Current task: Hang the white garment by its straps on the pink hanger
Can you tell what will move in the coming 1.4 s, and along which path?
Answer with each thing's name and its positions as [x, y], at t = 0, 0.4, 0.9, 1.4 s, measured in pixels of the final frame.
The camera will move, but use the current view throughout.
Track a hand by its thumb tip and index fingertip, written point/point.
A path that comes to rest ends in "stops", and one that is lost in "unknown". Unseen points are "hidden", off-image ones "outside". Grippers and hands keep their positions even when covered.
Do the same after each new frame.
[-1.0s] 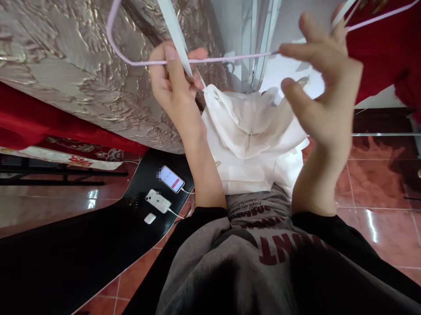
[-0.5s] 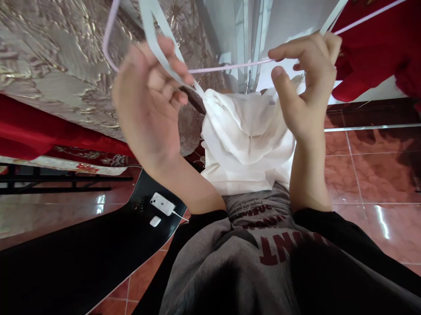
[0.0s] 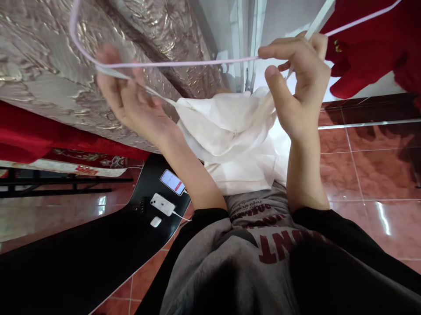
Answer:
pink clothes hanger: [240, 60] [226, 61] [243, 58] [250, 58]
white garment with straps: [237, 140] [244, 143] [247, 140] [250, 143]
left hand: [126, 90]/[96, 55] [137, 59]/[146, 52] [144, 60]/[155, 57] [162, 63]/[173, 64]
right hand: [275, 71]/[262, 59] [335, 60]/[352, 28] unknown

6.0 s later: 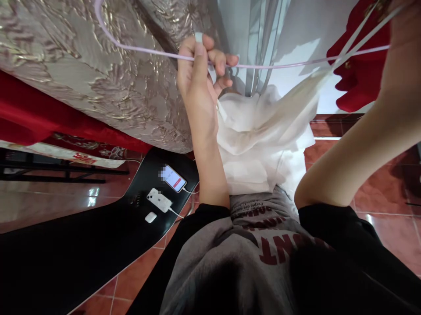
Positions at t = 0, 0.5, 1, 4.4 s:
white garment with straps: [263, 143] [264, 143] [266, 143] [254, 139]
left hand: [200, 48]/[211, 51] [200, 50]/[211, 53] [216, 54]/[225, 51] unknown

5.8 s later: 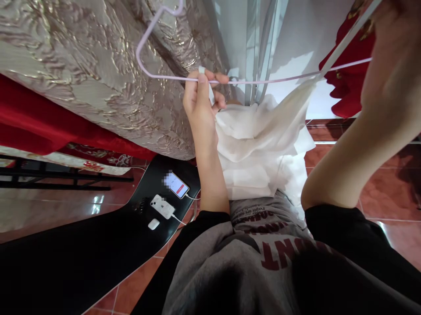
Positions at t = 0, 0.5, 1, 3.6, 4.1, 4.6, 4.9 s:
left hand: [202, 77]/[212, 82] [202, 77]/[212, 83] [210, 80]/[221, 84] [179, 76]/[193, 88] [184, 78]/[198, 88] [188, 78]/[205, 87] [202, 93]/[207, 94]

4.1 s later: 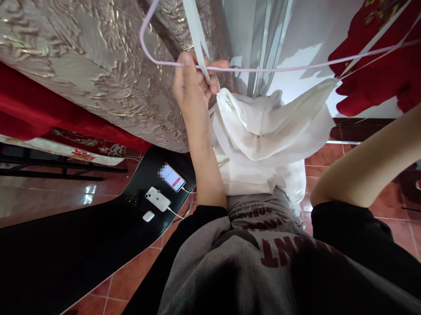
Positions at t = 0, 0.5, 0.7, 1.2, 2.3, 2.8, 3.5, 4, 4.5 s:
pink clothes hanger: [280, 69] [279, 68] [278, 68] [287, 70] [268, 66] [273, 68] [272, 69] [279, 69] [280, 73]
white garment with straps: [266, 143] [261, 143] [258, 142] [262, 142] [261, 143] [267, 141] [258, 145] [250, 140] [254, 141]
left hand: [186, 58]/[202, 70] [191, 58]/[210, 70] [207, 78]/[212, 78] [114, 49]/[192, 51] [208, 67]/[210, 57] [212, 66]/[212, 63] [185, 77]/[177, 61] [148, 10]/outside outside/[154, 7]

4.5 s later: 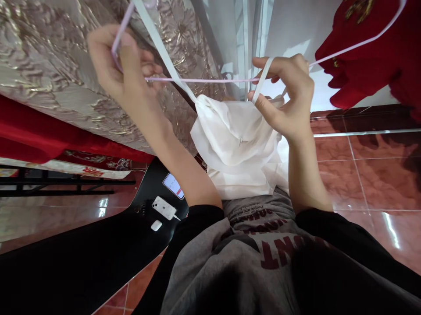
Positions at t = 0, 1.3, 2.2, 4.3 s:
pink clothes hanger: [257, 80] [258, 71] [259, 80] [252, 75]
white garment with straps: [242, 146] [254, 146] [249, 146] [251, 149]
left hand: [120, 33]/[131, 39] [183, 72]/[197, 74] [84, 97]/[101, 52] [194, 78]/[202, 76]
right hand: [253, 102]/[254, 69] [280, 54]/[263, 46] [256, 101]/[247, 80] [277, 99]/[278, 71]

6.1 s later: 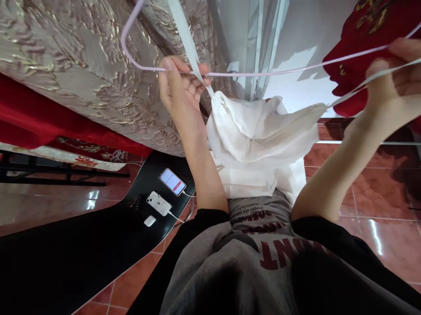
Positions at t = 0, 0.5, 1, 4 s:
left hand: [167, 62]/[187, 75] [165, 61]/[183, 77] [177, 63]/[193, 77] [193, 66]/[208, 66]

